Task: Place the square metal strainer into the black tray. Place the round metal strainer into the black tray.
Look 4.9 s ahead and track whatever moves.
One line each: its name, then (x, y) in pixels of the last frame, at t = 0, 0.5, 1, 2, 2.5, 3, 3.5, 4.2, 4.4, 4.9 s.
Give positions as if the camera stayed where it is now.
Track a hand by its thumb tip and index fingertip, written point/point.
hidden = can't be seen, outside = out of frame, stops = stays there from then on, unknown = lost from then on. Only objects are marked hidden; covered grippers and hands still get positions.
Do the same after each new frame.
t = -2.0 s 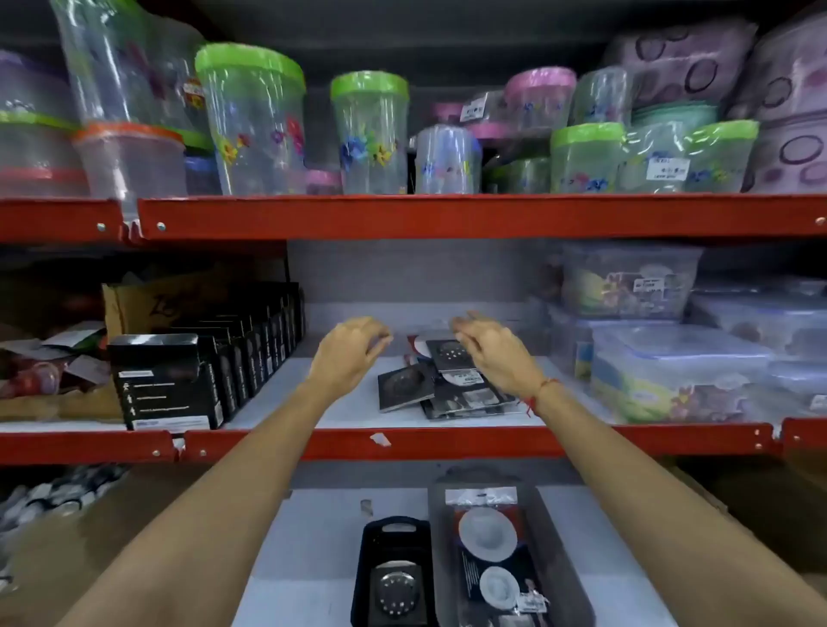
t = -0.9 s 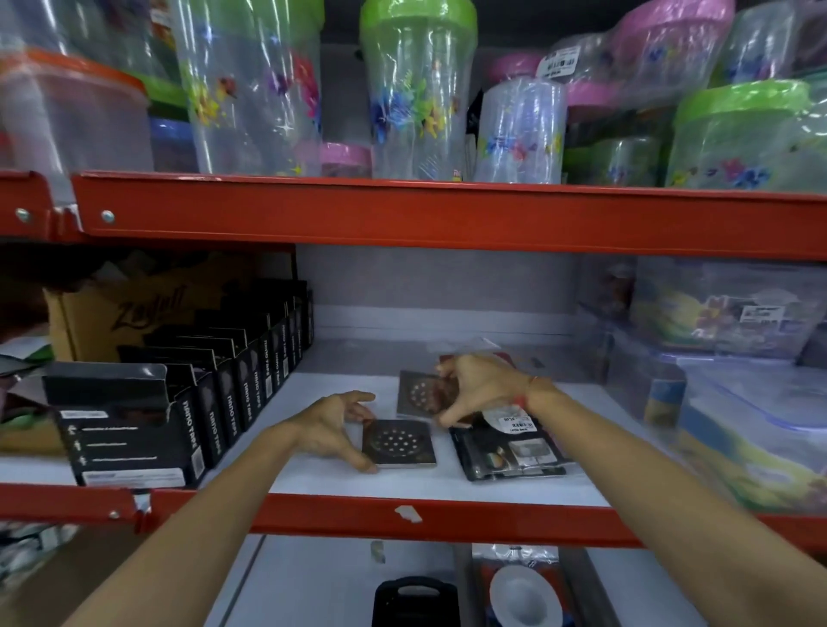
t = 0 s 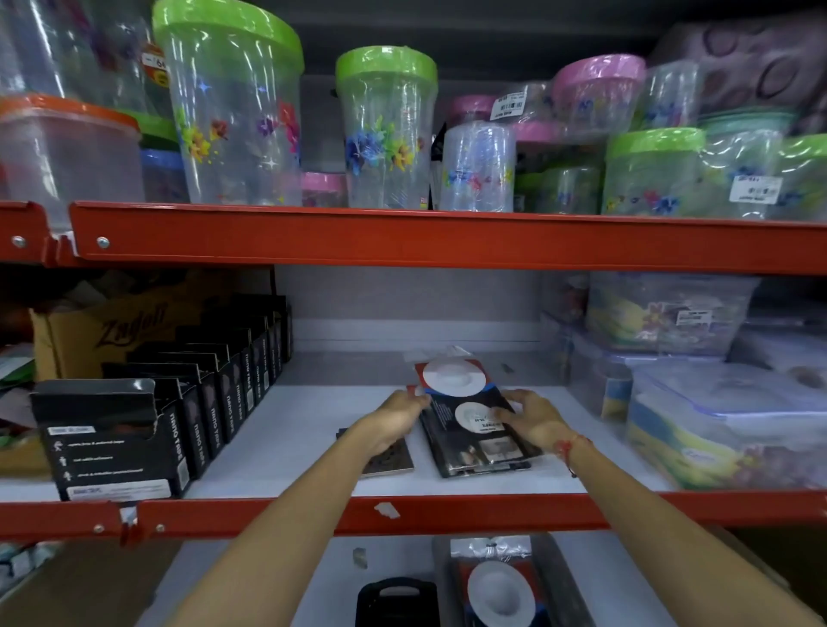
square metal strainer: (389, 456) (389, 456) (389, 456) (370, 450) (384, 557) outside outside outside stops
wrapped white funnel pack: (468, 411) (486, 406) stops
left hand: (427, 400)/(431, 409) (452, 415)/(459, 413) (384, 429)/(389, 426) (310, 474)/(315, 462) (309, 476)/(311, 462) (308, 477)/(318, 448) (310, 485)/(321, 442) (308, 481)/(316, 452) (304, 480)/(313, 451) (305, 479)/(314, 442)
right hand: (491, 412)/(497, 398) (528, 434)/(539, 410) (483, 430)/(486, 407) (380, 474)/(378, 413) (396, 612)/(388, 491) outside/(398, 592) outside (377, 520)/(368, 508) (371, 466)/(365, 431) (373, 480)/(367, 424)

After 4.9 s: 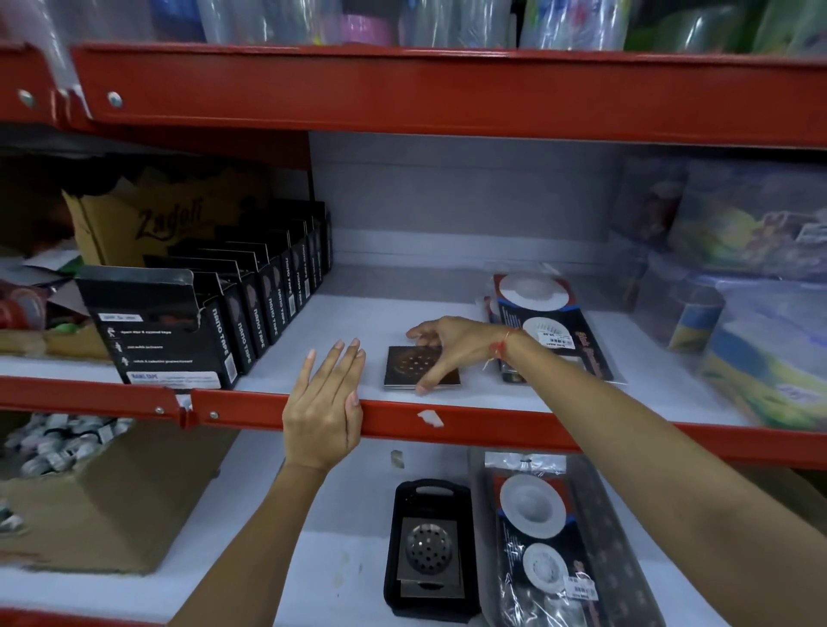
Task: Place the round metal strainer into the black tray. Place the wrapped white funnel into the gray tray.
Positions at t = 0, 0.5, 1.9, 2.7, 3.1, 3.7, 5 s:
square metal strainer: (419, 366) (453, 367) (424, 537) (430, 530) stops
wrapped white funnel pack: (547, 323) (547, 323) (547, 323) (547, 323) (546, 327) (587, 398) (565, 584)
left hand: (348, 382)/(356, 347) (349, 384)/(354, 356) (352, 386)/(359, 348) (448, 317)/(456, 313) (506, 318)/(499, 316) (533, 398)/(515, 338) (520, 569)/(518, 567)
right hand: (416, 389)/(409, 336) (449, 419)/(439, 329) (428, 567)/(420, 513) (557, 319)/(552, 313) (583, 328)/(587, 328) (640, 388)/(632, 366) (622, 585)/(613, 580)

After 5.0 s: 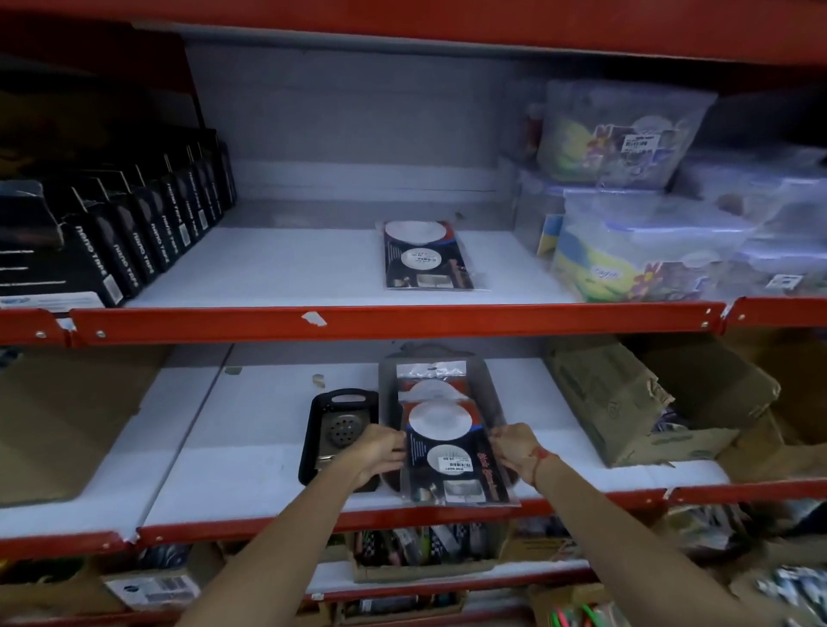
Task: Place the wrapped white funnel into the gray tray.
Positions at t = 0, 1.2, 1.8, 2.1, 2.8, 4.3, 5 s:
wrapped white funnel pack: (423, 255) (423, 252) (444, 324) (449, 425) (445, 446) (437, 420) (441, 420)
left hand: (406, 439)/(408, 441) (395, 272)/(380, 266) (400, 370)/(386, 299) (403, 477)/(389, 383) (411, 476)/(398, 442) (359, 457)/(353, 445) (419, 473)/(428, 454)
right hand: (491, 443)/(487, 443) (473, 265)/(479, 266) (506, 364)/(493, 333) (514, 467)/(502, 426) (505, 470)/(497, 447) (351, 450)/(358, 421) (464, 492)/(439, 440)

